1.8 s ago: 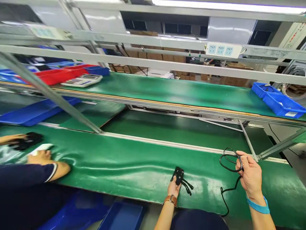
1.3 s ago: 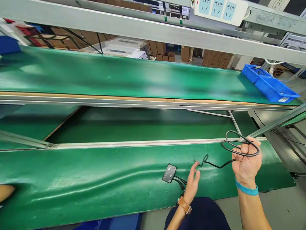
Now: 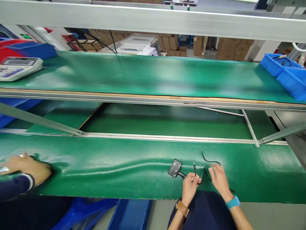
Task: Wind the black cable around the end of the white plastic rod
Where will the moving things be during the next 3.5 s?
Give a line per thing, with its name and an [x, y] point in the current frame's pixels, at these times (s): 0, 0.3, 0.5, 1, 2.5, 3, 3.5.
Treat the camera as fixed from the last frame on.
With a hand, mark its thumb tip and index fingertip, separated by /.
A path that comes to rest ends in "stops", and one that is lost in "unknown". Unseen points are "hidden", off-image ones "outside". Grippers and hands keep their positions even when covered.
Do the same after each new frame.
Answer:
small black box with short leads: [175, 168] [175, 167] [175, 166] [178, 168] [173, 174] [176, 178] [180, 181]
black cable: [211, 162] [216, 171] [215, 170] [215, 170] [214, 168] [207, 151] [221, 160]
right hand: [209, 169]/[209, 169] [198, 167]/[197, 173] [203, 168]/[202, 173] [201, 174]/[200, 177] [201, 155]/[202, 154] [210, 118]/[211, 120] [258, 135]/[254, 136]

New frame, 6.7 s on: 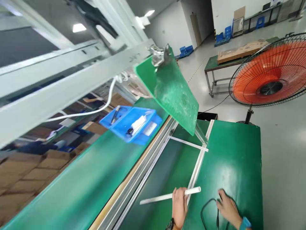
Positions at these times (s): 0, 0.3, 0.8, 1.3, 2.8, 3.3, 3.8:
white plastic rod: [170, 195] outside outside outside hidden outside outside
left hand: [185, 194]/[187, 191] outside outside outside unknown

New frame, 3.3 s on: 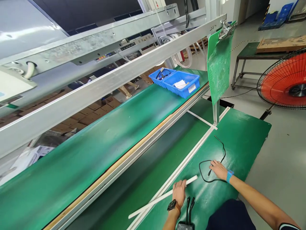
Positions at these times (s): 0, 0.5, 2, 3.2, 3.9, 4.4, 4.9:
black cable: [212, 167] [215, 167] [225, 170] hidden hidden hidden outside
white plastic rod: [164, 197] [168, 193] [174, 197] hidden hidden hidden outside
left hand: [183, 186]/[186, 182] [186, 183]/[190, 179] [193, 188]/[198, 183] unknown
right hand: [210, 169]/[209, 169] [209, 173]/[207, 174] [216, 179]/[213, 179] unknown

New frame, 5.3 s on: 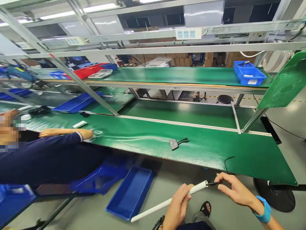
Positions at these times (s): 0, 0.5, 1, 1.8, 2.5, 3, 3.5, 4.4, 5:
black cable: [218, 180] [182, 192] [141, 202] [151, 185] [158, 192] [160, 193] [152, 195] [155, 195] [160, 198]
white plastic rod: [170, 201] [127, 222] outside [122, 205] [116, 210] [116, 211] [115, 209] [117, 212] [127, 208]
left hand: [190, 196]/[195, 190] [155, 209]/[163, 201] [120, 216]/[131, 207] [138, 205]/[143, 199] [136, 206]/[143, 201] [136, 207]/[142, 202] [136, 206]/[143, 201] [139, 208]/[146, 202] [143, 207]/[149, 200]
right hand: [218, 186]/[217, 185] [177, 195]/[180, 194] [137, 205]/[145, 202] [151, 194]/[155, 195] [159, 189]/[164, 192] [159, 193]/[165, 197] [149, 196]/[152, 200] [156, 195]/[159, 199] [161, 195]/[165, 193]

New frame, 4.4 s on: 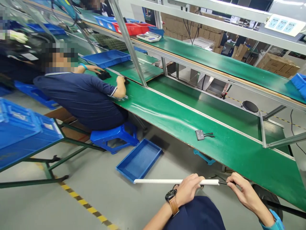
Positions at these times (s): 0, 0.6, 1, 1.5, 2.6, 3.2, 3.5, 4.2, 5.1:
black cable: [223, 181] [223, 185] [223, 182] [224, 182] [225, 179] [223, 184] [222, 179] [223, 175] [222, 178]
white plastic rod: [177, 181] [183, 181] [179, 180] [183, 178] [180, 178] [183, 182] [181, 180] [178, 178] [181, 181]
right hand: [228, 183]/[227, 187] [226, 183]/[226, 182] [223, 180]/[223, 180] [227, 180]/[227, 182] [225, 180]/[223, 179] [226, 187]/[225, 184] stops

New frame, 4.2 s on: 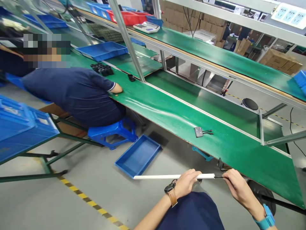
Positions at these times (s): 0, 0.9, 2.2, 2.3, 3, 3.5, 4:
black cable: [220, 174] [219, 176] [224, 179] [224, 178] [223, 181] [222, 178] [219, 177]
white plastic rod: [175, 176] [178, 179] [181, 178] [180, 177] [180, 180] [178, 179] [177, 177]

